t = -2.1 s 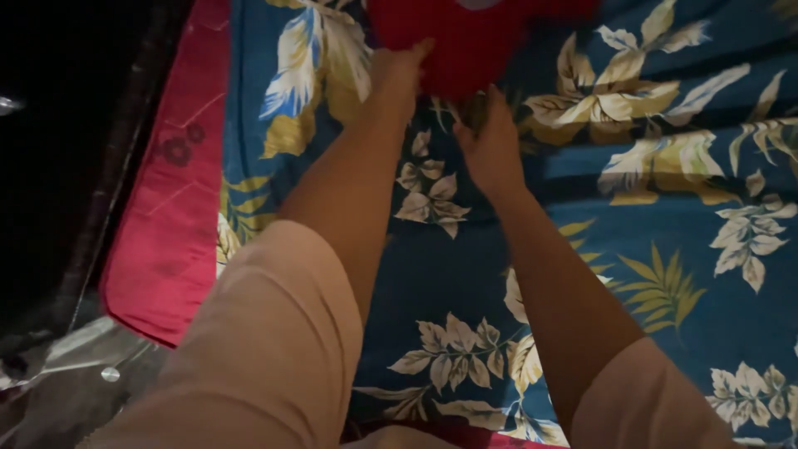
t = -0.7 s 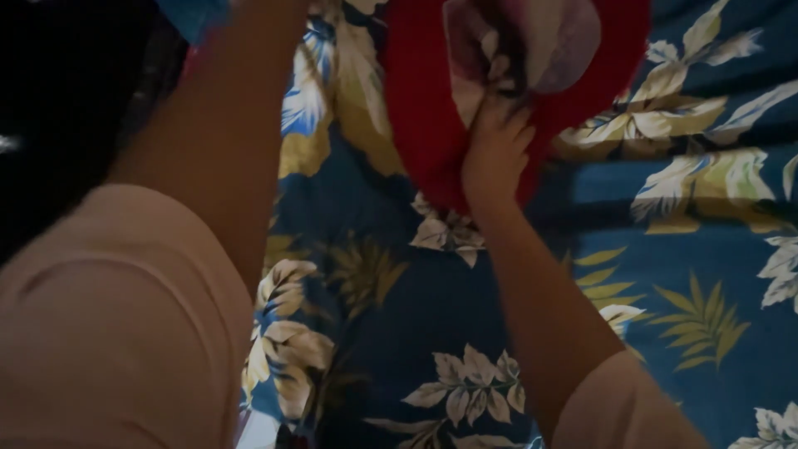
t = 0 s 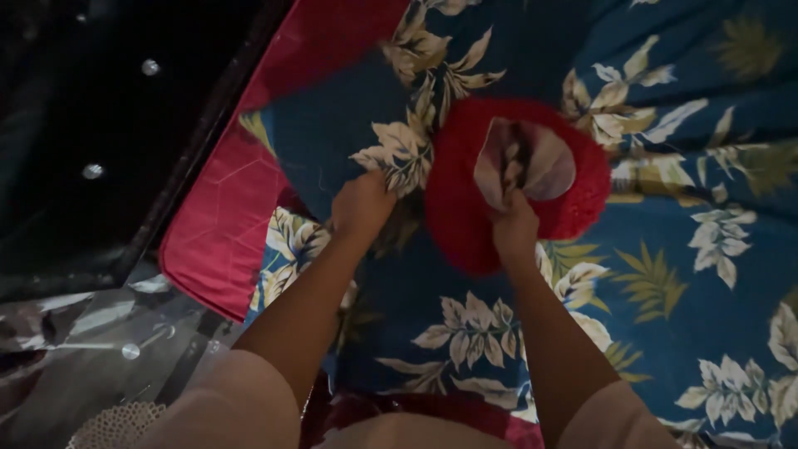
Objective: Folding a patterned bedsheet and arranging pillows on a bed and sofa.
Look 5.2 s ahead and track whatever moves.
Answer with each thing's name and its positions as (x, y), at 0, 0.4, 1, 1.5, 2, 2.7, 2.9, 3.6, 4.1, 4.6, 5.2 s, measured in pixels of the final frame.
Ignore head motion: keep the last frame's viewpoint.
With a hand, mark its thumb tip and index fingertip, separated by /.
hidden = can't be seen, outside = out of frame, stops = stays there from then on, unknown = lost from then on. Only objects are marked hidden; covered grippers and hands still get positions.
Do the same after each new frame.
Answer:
red fluffy heart cushion with photo: (515, 178) (508, 224) (549, 180) (376, 142) (396, 157) (381, 200) (386, 222) outside outside outside outside
small teal floral cushion: (349, 131) (348, 186) (352, 165) hidden hidden hidden hidden hidden hidden hidden hidden
left hand: (393, 194)/(382, 193) (381, 249)/(373, 242) (330, 204)/(281, 200) (259, 194)/(296, 181) (314, 177)/(295, 175) (284, 211)/(318, 204) (282, 249)/(308, 229) outside outside outside outside
right hand: (504, 213)/(507, 198) (512, 257)/(509, 252) (578, 201)/(571, 188) (465, 172)/(460, 160) (476, 149)/(472, 141) (458, 181)/(437, 177) (468, 206)/(444, 198) (216, 419)/(196, 421) outside outside outside

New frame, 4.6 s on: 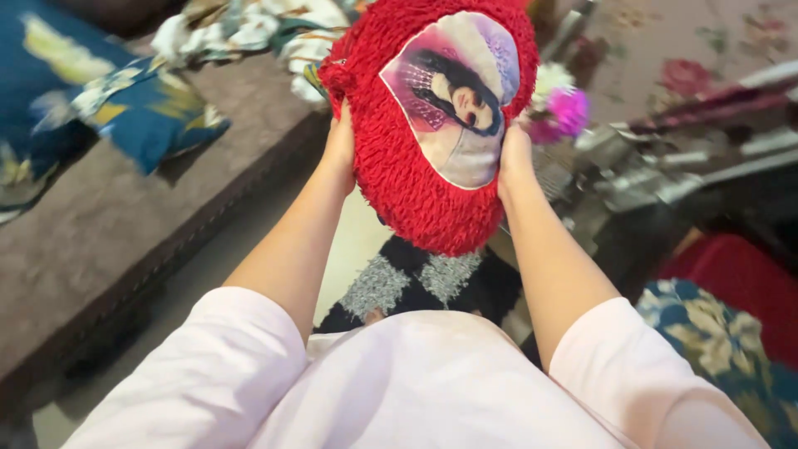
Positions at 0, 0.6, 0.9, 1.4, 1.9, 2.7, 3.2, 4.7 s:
red fluffy heart cushion with photo: (436, 115) (177, 106) (104, 88) (6, 128) outside outside (70, 167) outside
left hand: (346, 92)/(365, 92) (99, 155)/(126, 150) (18, 144)/(58, 152) outside outside outside (65, 216)/(60, 223) (98, 138)/(62, 144)
right hand: (512, 117)/(490, 115) (265, 76)/(259, 87) (190, 47)/(193, 63) (80, 73)/(90, 88) outside (11, 193)/(20, 183) (133, 161)/(135, 157) (164, 136)/(155, 103)

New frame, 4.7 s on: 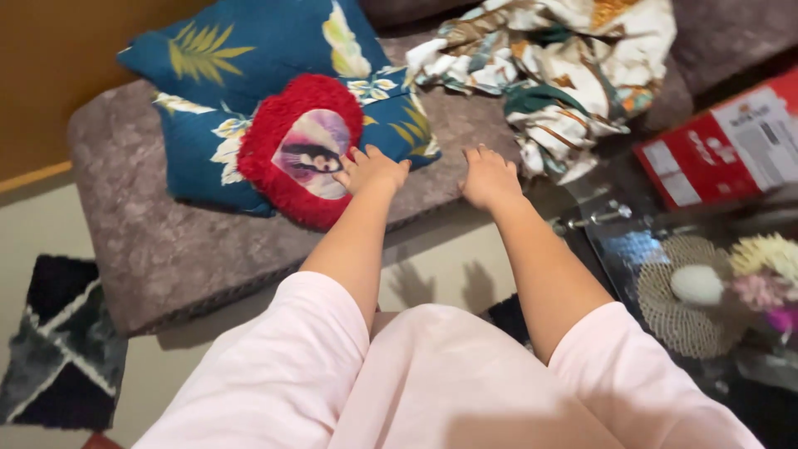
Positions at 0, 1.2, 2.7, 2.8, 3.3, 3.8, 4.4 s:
left hand: (408, 162)/(365, 145) (777, 415)/(793, 365) outside outside outside outside outside
right hand: (461, 186)/(467, 149) outside outside outside outside outside outside

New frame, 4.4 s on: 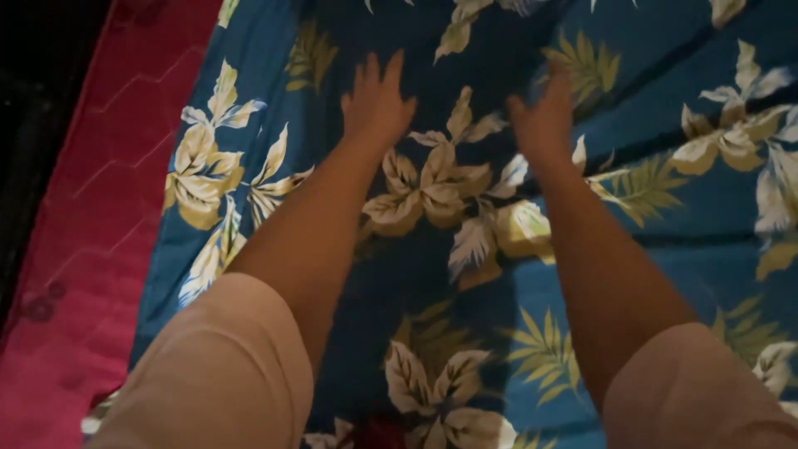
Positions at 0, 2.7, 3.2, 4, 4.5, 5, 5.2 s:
rectangular teal leaf-print pillow: hidden hidden outside (487, 15) outside (431, 40) (425, 65)
right hand: (512, 101)/(556, 56) outside outside (550, 31)/(550, 15) (492, 29)/(511, 34) (506, 109)/(536, 112) (493, 68)/(556, 21)

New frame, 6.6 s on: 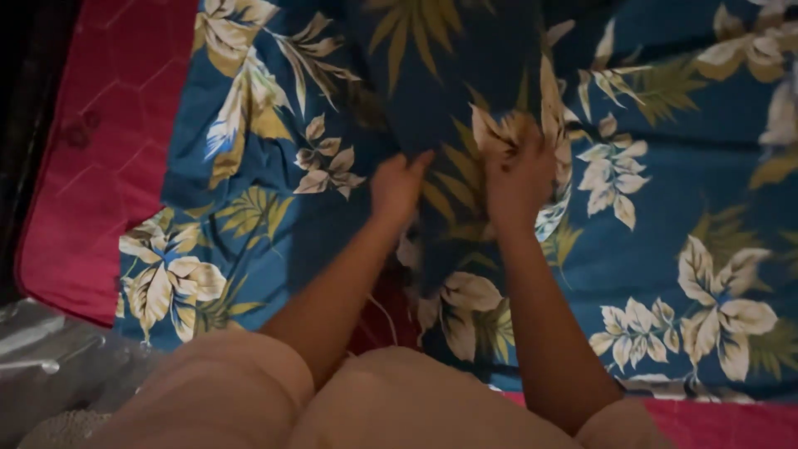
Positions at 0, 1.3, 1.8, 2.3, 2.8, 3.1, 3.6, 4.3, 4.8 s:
rectangular teal leaf-print pillow: (461, 106) (436, 113) (428, 119) (420, 149) (424, 142) (425, 147) (425, 149) (417, 207) (336, 304)
left hand: (433, 159)/(418, 173) (345, 58)/(304, 26) (313, 94)/(280, 101) (300, 170)/(276, 172) (449, 176)/(447, 123) (393, 136)/(368, 86) (296, 127)/(281, 127) (233, 182)/(237, 196) (89, 378)/(113, 367)
right hand: (490, 149)/(532, 123) (513, 197)/(563, 179) (546, 194)/(572, 192) (562, 184)/(569, 187) (452, 148)/(469, 110) (540, 152)/(573, 135) (574, 168)/(559, 181) (604, 214)/(601, 216) (581, 235)/(583, 253)

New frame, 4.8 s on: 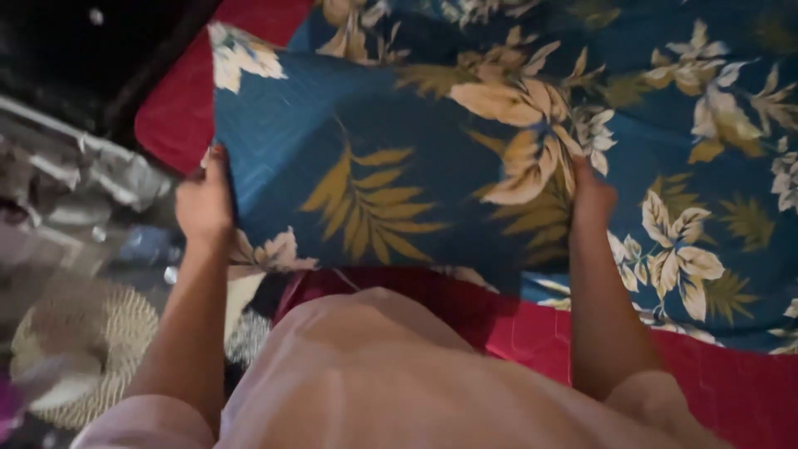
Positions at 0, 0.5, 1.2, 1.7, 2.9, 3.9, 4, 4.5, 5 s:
rectangular teal leaf-print pillow: (393, 168) (332, 194) outside outside outside outside outside outside outside
left hand: (216, 149)/(215, 174) (141, 220)/(146, 239) outside outside outside outside outside outside outside
right hand: (579, 158)/(579, 186) (518, 155)/(522, 171) (299, 244)/(322, 252) (178, 325)/(201, 319) (133, 382)/(156, 371) outside outside outside outside

